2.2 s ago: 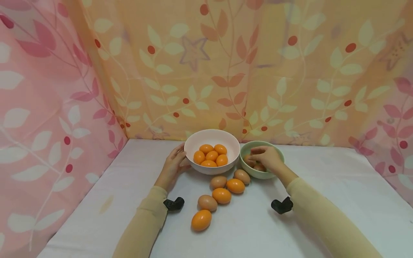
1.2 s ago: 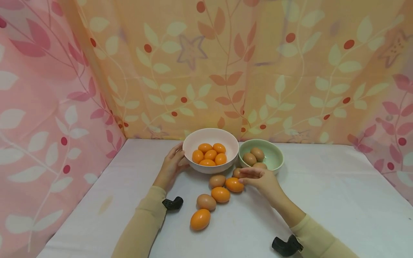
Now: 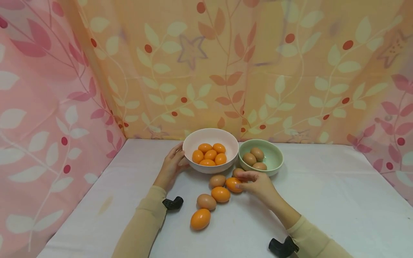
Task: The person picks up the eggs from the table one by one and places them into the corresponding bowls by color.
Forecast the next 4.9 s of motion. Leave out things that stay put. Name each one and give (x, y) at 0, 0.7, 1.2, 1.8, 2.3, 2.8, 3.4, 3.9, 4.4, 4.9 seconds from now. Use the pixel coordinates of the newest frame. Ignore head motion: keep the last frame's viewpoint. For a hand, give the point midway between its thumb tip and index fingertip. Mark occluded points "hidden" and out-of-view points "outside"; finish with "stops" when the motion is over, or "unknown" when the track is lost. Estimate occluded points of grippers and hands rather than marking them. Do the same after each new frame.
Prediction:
orange egg: (234, 185) (231, 187) (230, 188) (226, 165) (212, 152) (211, 149) (211, 152) stops
right hand: (236, 180) (231, 187) (229, 187) (226, 162) (212, 150) (209, 147) (210, 151) (210, 151) (214, 147) (228, 159)

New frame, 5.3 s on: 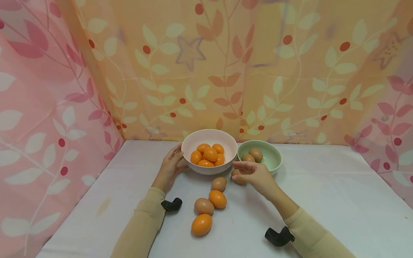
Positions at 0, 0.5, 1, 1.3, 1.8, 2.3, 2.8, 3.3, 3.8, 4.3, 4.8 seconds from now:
brown egg: (239, 176) (239, 176) (238, 176) (236, 177) (231, 181) (235, 168) (249, 159) (257, 154) (263, 155) (262, 158) (261, 162)
right hand: (233, 170) (235, 175) (236, 177) (235, 178) (230, 179) (234, 167) (248, 156) (257, 153) (263, 153) (261, 157) (261, 161)

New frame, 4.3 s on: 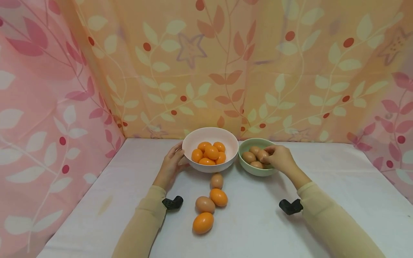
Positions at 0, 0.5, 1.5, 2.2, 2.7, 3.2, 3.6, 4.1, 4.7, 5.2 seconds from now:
brown egg: (217, 181) (217, 181) (217, 181) (217, 181) (217, 181) (217, 180) (217, 180) (223, 181) (238, 168) (247, 158)
right hand: (263, 155) (262, 159) (240, 168) (224, 179) (217, 181) (214, 181) (216, 181) (223, 180) (237, 166) (247, 155)

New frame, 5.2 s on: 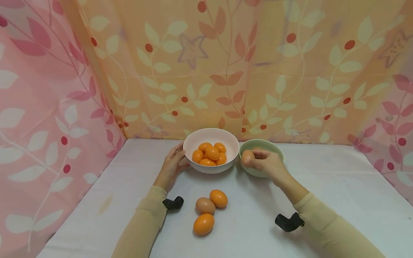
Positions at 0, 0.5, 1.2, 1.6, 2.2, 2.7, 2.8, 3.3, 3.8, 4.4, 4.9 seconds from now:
right hand: (247, 156) (250, 153) (248, 153) (249, 152) (240, 166) (234, 173) (233, 174) (227, 183) (221, 194) (218, 198) (215, 198)

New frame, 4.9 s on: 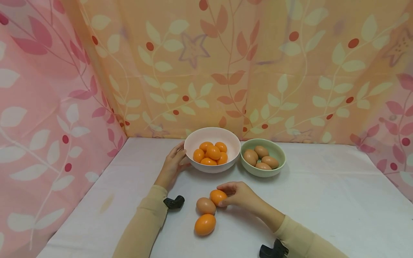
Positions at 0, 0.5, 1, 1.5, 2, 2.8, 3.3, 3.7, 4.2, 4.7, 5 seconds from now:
orange egg: (218, 198) (220, 193) (222, 175) (217, 160) (208, 156) (206, 155) (207, 155) stops
right hand: (217, 198) (219, 193) (221, 174) (217, 158) (207, 155) (203, 154) (205, 154) (205, 153) (206, 153) (206, 159) (207, 172)

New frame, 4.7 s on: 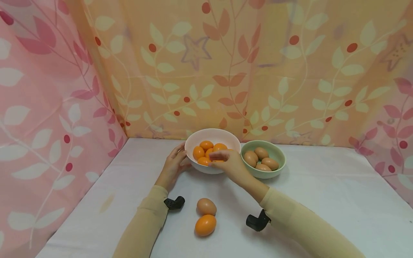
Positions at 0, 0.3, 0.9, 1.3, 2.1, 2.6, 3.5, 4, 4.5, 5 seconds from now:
brown egg: (206, 206) (206, 206) (206, 206) (206, 206) (206, 206) (209, 198) (240, 167) (255, 156) (263, 155) (262, 156)
right hand: (207, 160) (208, 172) (207, 188) (206, 194) (201, 205) (207, 196) (237, 163) (255, 152) (262, 152) (261, 154)

